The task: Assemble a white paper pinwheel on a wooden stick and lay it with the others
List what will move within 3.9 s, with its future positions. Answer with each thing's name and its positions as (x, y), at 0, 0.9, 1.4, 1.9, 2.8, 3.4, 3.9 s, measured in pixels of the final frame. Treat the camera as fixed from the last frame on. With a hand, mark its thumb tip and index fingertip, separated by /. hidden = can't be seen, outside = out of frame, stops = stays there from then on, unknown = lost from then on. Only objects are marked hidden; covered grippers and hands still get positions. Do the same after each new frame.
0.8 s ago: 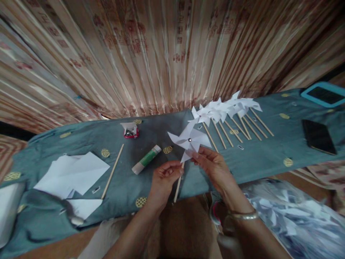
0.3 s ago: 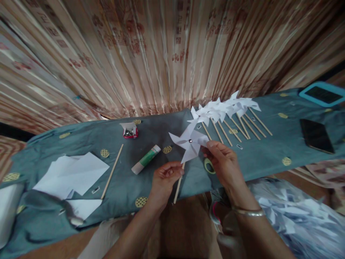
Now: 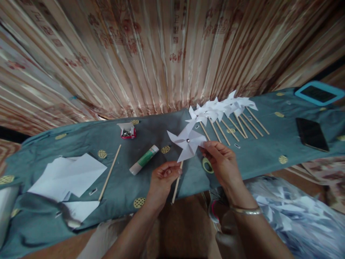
white paper pinwheel on a wooden stick: (188, 143) (186, 142) (184, 142) (183, 141) (184, 141) (169, 130) (166, 127)
left hand: (184, 169)/(181, 165) (183, 168)/(181, 164) (182, 168)/(180, 164) (181, 167)/(179, 164) (182, 167)/(179, 163) (175, 158)/(172, 154) (173, 157)/(171, 152)
right hand: (205, 144)/(204, 145) (201, 147)/(201, 149) (197, 148)/(197, 151) (195, 150)/(195, 153) (186, 156)/(189, 163) (170, 178)/(172, 176) (171, 174)/(175, 180)

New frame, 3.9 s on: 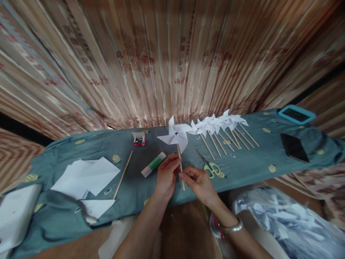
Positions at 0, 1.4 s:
white paper pinwheel on a wooden stick: (177, 136) (193, 132)
right hand: (180, 174)/(182, 180) (204, 151)/(208, 154)

